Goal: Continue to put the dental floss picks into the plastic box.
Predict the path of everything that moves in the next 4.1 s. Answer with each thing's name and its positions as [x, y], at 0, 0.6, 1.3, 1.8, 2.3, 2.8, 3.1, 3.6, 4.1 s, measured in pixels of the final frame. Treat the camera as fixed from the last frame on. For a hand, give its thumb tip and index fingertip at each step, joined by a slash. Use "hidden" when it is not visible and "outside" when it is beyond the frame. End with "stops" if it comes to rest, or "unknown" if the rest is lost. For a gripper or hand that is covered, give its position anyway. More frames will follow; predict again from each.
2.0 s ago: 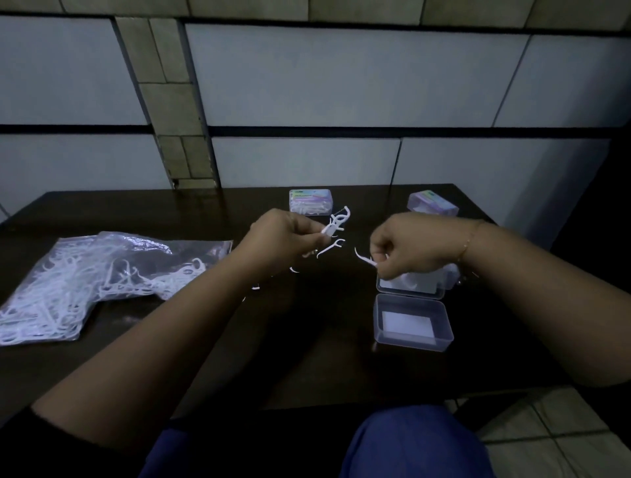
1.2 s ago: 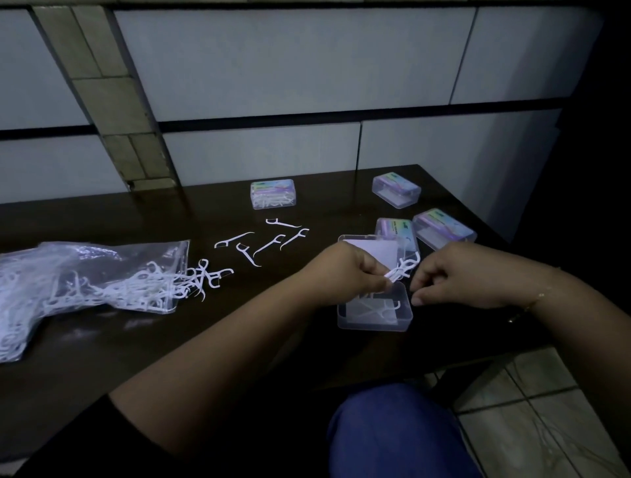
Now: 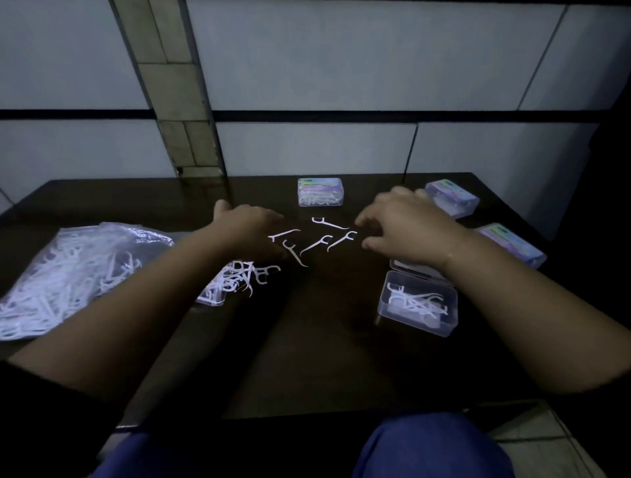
few white floss picks: [335, 232] [330, 230] [319, 233] [326, 237] [318, 245] [317, 250] [315, 230] [407, 280] [418, 304]
few white floss picks: [289, 243] [288, 241] [292, 244] [294, 243] [293, 247] [292, 243] [286, 223] [377, 232] [413, 293]
left hand: [289, 249]/[283, 214] [293, 236]/[276, 238] [291, 243]/[285, 239] [296, 249]/[278, 243] [295, 252]/[278, 243] [293, 246]/[279, 245] [286, 228]/[285, 228] [369, 234]/[375, 239] [413, 279]/[421, 278]
right hand: [356, 238]/[349, 219] [333, 239]/[339, 230] [315, 240]/[322, 232] [324, 236]/[338, 235] [321, 248]/[331, 242] [321, 258]/[331, 252] [324, 238]/[335, 240] [422, 290]/[428, 293] [453, 286]/[462, 289]

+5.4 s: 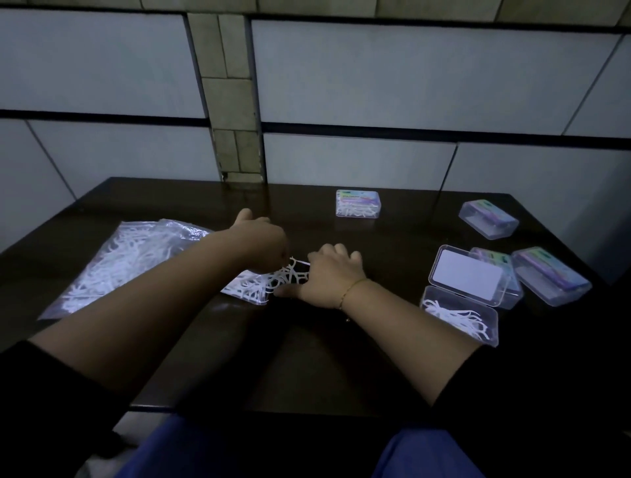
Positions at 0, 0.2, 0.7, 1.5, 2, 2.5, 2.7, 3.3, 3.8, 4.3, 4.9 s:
clear plastic box with open hinged lid: [463, 301] [463, 301] [463, 301] [463, 301] [463, 301] [463, 301] [463, 301] [424, 273] [410, 267] stops
small bunch of white floss picks: [294, 273] [295, 272] [336, 287] [370, 279] [402, 272] [452, 316] [453, 320] hidden hidden hidden hidden
pair of white floss picks: hidden hidden hidden [346, 300] [349, 299] [351, 304] [350, 304] [369, 283] [404, 278] hidden hidden
left hand: [288, 255]/[287, 257] [287, 252]/[289, 255] [309, 252]/[312, 257] [357, 281]/[344, 287] [358, 298]/[339, 283] [358, 297]/[350, 291] [359, 298]/[351, 288] [366, 284]/[365, 282] [407, 267]/[408, 267] [249, 293]/[257, 218] [220, 300]/[233, 212]
right hand: [275, 287]/[310, 261] [295, 271]/[305, 259] [337, 291]/[350, 278] [371, 280]/[385, 277] [408, 275]/[414, 276] [458, 313]/[456, 310] [459, 303]/[454, 299] [421, 290]/[410, 283] [444, 282]/[443, 278] [403, 269]/[396, 271] [261, 248]/[269, 279]

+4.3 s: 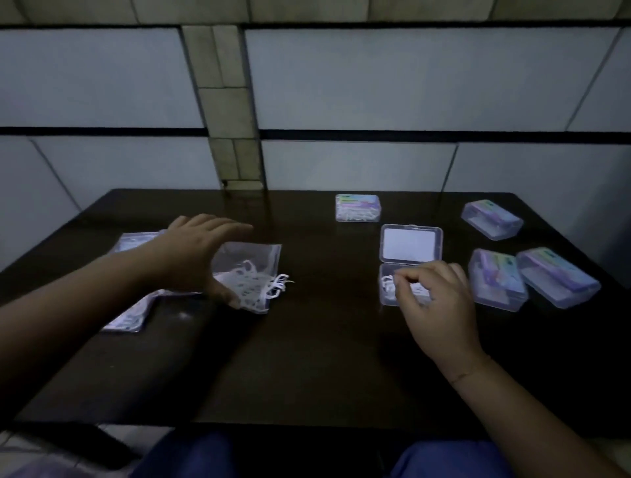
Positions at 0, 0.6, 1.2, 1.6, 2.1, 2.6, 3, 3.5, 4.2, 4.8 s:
clear zip bag: [219, 273] [209, 276] [229, 269] [245, 254] [257, 245] [248, 240] [245, 240] [254, 247] [260, 237] [266, 224]
heap of white floss picks: [251, 286] [251, 286] [248, 275] [267, 264] [291, 272] [299, 285] [313, 302] [322, 309] stops
left hand: [246, 303]/[255, 226] [218, 310]/[230, 221] [245, 299]/[250, 234] [258, 270]/[271, 225] [265, 262]/[286, 219] [245, 262]/[260, 220] [242, 261]/[262, 219] [245, 268]/[283, 222] [211, 233]/[264, 168] [241, 235]/[281, 169]
right hand: [402, 275]/[396, 277] [259, 256]/[267, 287] [277, 253]/[273, 260] [316, 261]/[309, 248] [307, 284]/[312, 271] [283, 304]/[302, 250] [299, 290]/[305, 258] [291, 248]/[286, 252] [316, 248]/[298, 247] [285, 271]/[289, 262]

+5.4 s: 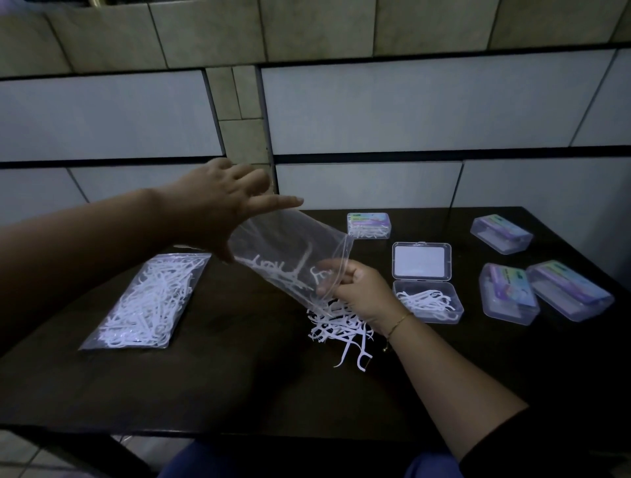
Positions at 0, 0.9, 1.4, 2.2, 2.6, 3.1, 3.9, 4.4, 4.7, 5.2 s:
clear zip bag: [283, 246] [278, 242] [283, 240] [276, 244] [261, 256] [252, 282] [235, 295] stops
left hand: [235, 263]/[299, 191] [240, 245]/[289, 191] [245, 241]/[296, 186] [208, 214]/[219, 234] [193, 238]/[190, 228] [192, 252]/[200, 264] [163, 309]/[161, 340] [325, 304]/[319, 299] [346, 322]/[341, 306] [321, 306]/[319, 298]
right hand: [319, 294]/[316, 271] [319, 297]/[318, 298] [308, 276]/[313, 271] [324, 273]/[322, 270] [317, 267]/[318, 275] [316, 269]/[311, 272] [281, 254]/[289, 226] [357, 301]/[346, 291] [340, 320]/[334, 300] [364, 285]/[360, 283]

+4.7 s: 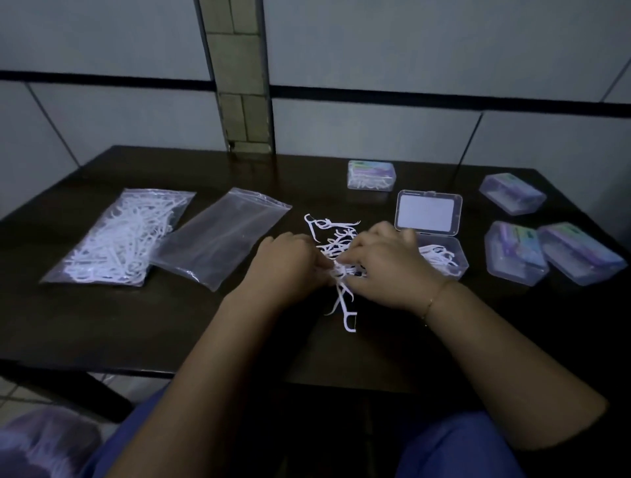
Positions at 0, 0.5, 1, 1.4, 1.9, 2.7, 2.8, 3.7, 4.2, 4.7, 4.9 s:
few white floss picks: hidden [368, 239] [413, 212] [423, 223] [432, 257] hidden hidden hidden hidden hidden hidden
few white floss picks: hidden [315, 252] [330, 218] [337, 214] [415, 236] [428, 249] [435, 254] hidden hidden hidden hidden
few white floss picks: hidden hidden hidden hidden hidden hidden hidden hidden hidden [387, 271] [403, 258]
left hand: [342, 271]/[336, 255] [315, 252]/[313, 244] [322, 228]/[323, 228] [325, 225]/[328, 213] [411, 226]/[412, 221] [429, 254]/[425, 248] [440, 265]/[437, 254] [332, 247]/[335, 245] [351, 288]/[364, 267] [357, 273]/[346, 268] [356, 268]/[342, 270]
right hand: [335, 268]/[329, 247] [365, 231]/[361, 231] [417, 201]/[409, 196] [423, 215]/[412, 216] [476, 204]/[463, 208] [457, 233]/[448, 241] [456, 234]/[447, 245] [387, 261]/[377, 248] [374, 271]/[372, 254] [380, 266]/[383, 262] [393, 258]/[392, 270]

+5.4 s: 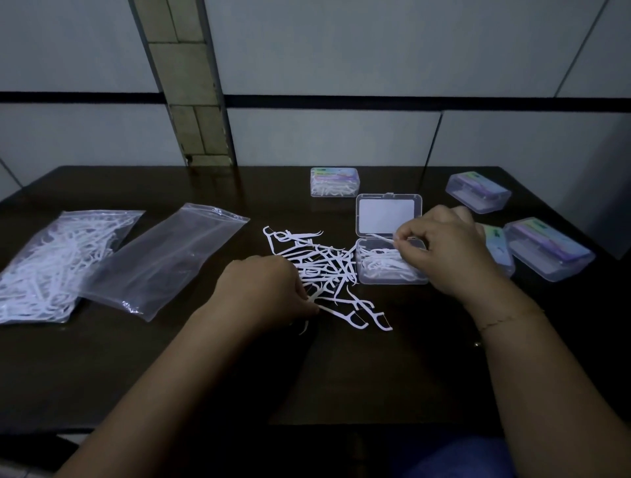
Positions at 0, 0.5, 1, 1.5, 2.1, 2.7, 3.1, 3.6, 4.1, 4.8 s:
few white floss picks: [312, 299] [305, 294] [329, 251] [404, 249] [381, 259] hidden hidden hidden hidden hidden
pair of white floss picks: [353, 311] [353, 311] [353, 311] [353, 311] [353, 311] [341, 308] [345, 309] [354, 307] [397, 235] [392, 259]
few white floss picks: hidden hidden hidden hidden hidden hidden hidden [295, 272] [302, 270] [304, 229]
left hand: [322, 300]/[305, 302] [306, 300]/[291, 294] [312, 262]/[309, 264] [385, 247]/[387, 247] [328, 248]/[332, 240] [300, 269]/[292, 257] [306, 271]/[298, 259] [312, 275]/[304, 254] [306, 259]/[302, 256] [295, 228]/[301, 240]
right hand: [396, 235]/[392, 234] [380, 247]/[385, 236] [416, 229]/[411, 232] [439, 217]/[429, 222] [393, 235]/[389, 246] [338, 302]/[350, 297] [348, 310]/[355, 310] [356, 302]/[362, 306] [390, 232]/[390, 231] [411, 229]/[408, 212]

